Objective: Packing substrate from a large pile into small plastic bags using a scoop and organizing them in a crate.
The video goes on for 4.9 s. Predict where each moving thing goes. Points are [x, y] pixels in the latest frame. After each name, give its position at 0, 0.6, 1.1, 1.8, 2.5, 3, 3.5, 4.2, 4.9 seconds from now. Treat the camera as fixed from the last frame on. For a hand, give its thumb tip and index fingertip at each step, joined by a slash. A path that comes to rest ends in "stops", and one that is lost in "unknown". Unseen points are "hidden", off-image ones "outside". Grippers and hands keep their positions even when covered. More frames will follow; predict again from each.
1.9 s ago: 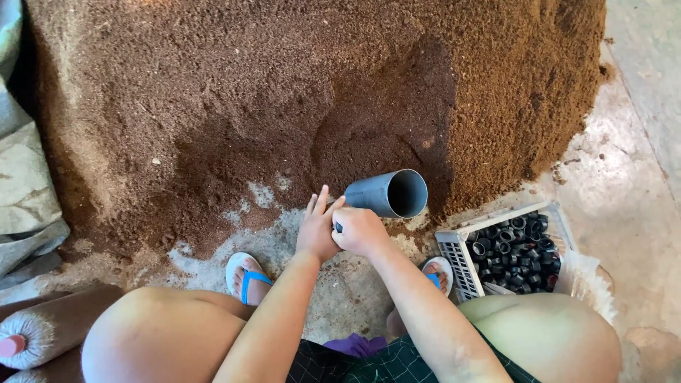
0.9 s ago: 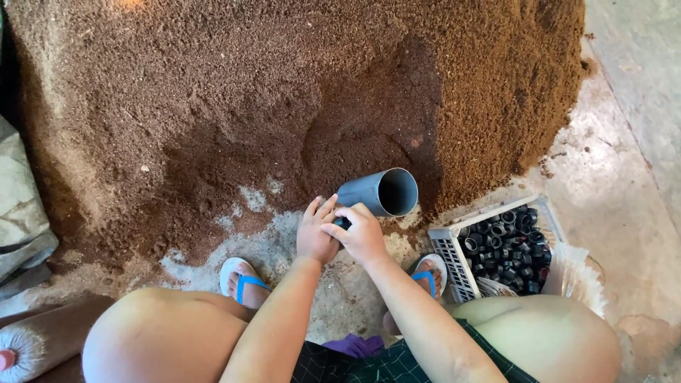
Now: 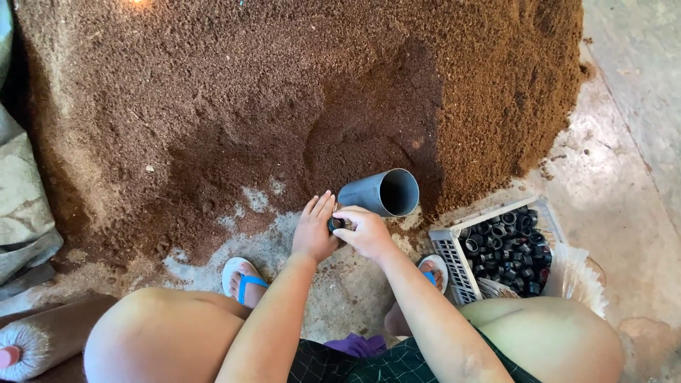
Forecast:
clear plastic bag filled with substrate: [336, 213] [326, 214] [323, 215] [321, 212] [326, 208] [324, 216] [323, 215] [327, 213] [320, 214]
black plastic neck ring: [335, 224] [328, 226] [320, 229] stops
left hand: [335, 233]/[333, 198] [334, 237]/[318, 196] [330, 233]/[325, 218] [337, 232]/[326, 218] [331, 234]/[330, 214] [339, 236]/[338, 225] [336, 228]/[327, 206] [340, 234]/[333, 219] [341, 233]/[332, 224]
right hand: [337, 234]/[334, 217] [328, 231]/[324, 217] [328, 227]/[333, 220] [330, 222]/[343, 227] [329, 221]/[336, 229] [335, 233]/[346, 236] [330, 229]/[344, 238] [331, 222]/[343, 233] [337, 226]/[346, 229]

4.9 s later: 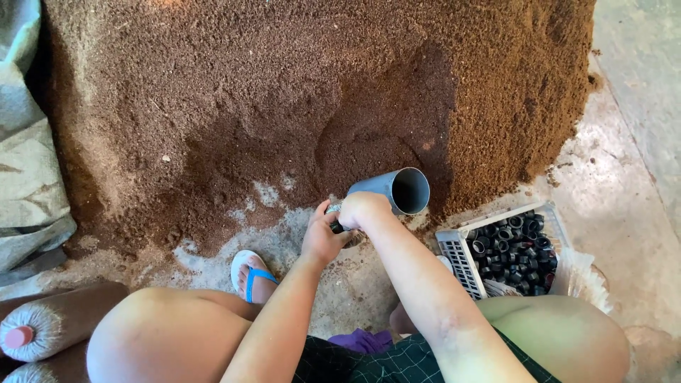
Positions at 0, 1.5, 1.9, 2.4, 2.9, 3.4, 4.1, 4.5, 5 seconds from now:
right hand: [351, 223]/[360, 227] [344, 227]/[355, 237] [345, 219]/[356, 231] [343, 220]/[351, 225] [354, 228]/[353, 237] [357, 223]/[356, 222] [359, 222]/[349, 221] stops

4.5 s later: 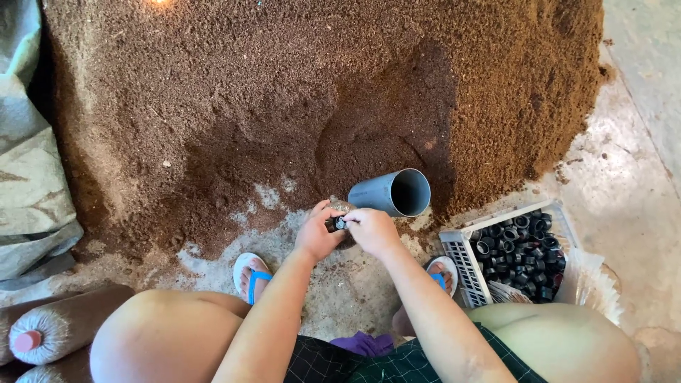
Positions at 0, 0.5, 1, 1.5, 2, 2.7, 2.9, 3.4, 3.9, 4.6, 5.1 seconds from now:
right hand: [350, 224]/[345, 223] [347, 229]/[343, 227] [344, 221]/[346, 226] [344, 227]/[347, 232] [348, 229]/[345, 229] [347, 229]/[343, 227] [345, 229]/[341, 227] [344, 231]/[346, 235] [345, 227]/[343, 231] [340, 233]/[338, 222] [339, 232]/[335, 217]

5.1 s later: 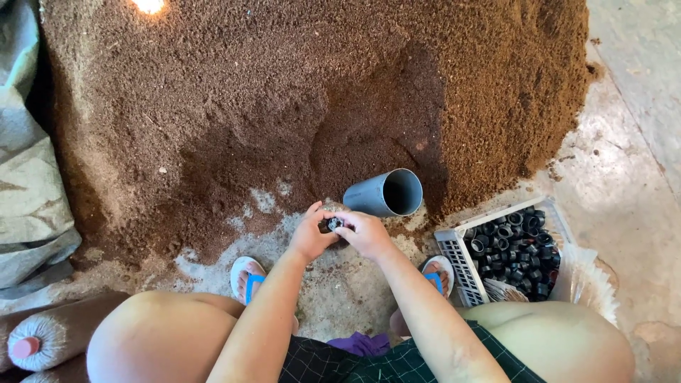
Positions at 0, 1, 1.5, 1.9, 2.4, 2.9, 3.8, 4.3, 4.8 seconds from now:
black plastic neck ring: [330, 224] [336, 222] [344, 221] [338, 221] stops
left hand: [341, 235]/[334, 218] [338, 222]/[335, 216] [332, 221]/[330, 222] [331, 211]/[330, 215] [327, 212]/[329, 212] [330, 215]/[323, 231] [329, 220]/[325, 231] [328, 226]/[329, 233] [321, 223]/[320, 234]

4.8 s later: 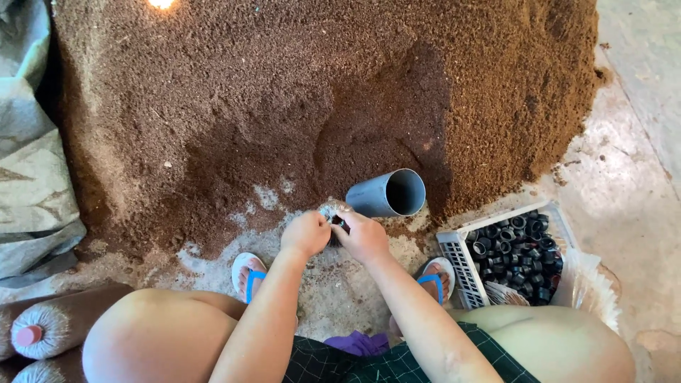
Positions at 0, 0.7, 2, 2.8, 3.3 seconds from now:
red plastic cap: hidden hidden [368, 236] [339, 221] [342, 219]
left hand: [323, 223]/[322, 235] [327, 213]/[327, 217] [344, 224]/[342, 209] [338, 232]/[343, 210] [339, 232]/[344, 211]
right hand: [335, 228]/[337, 213] [334, 228]/[337, 213] [365, 231]/[357, 200] [335, 228]/[333, 213] [338, 229]/[339, 209]

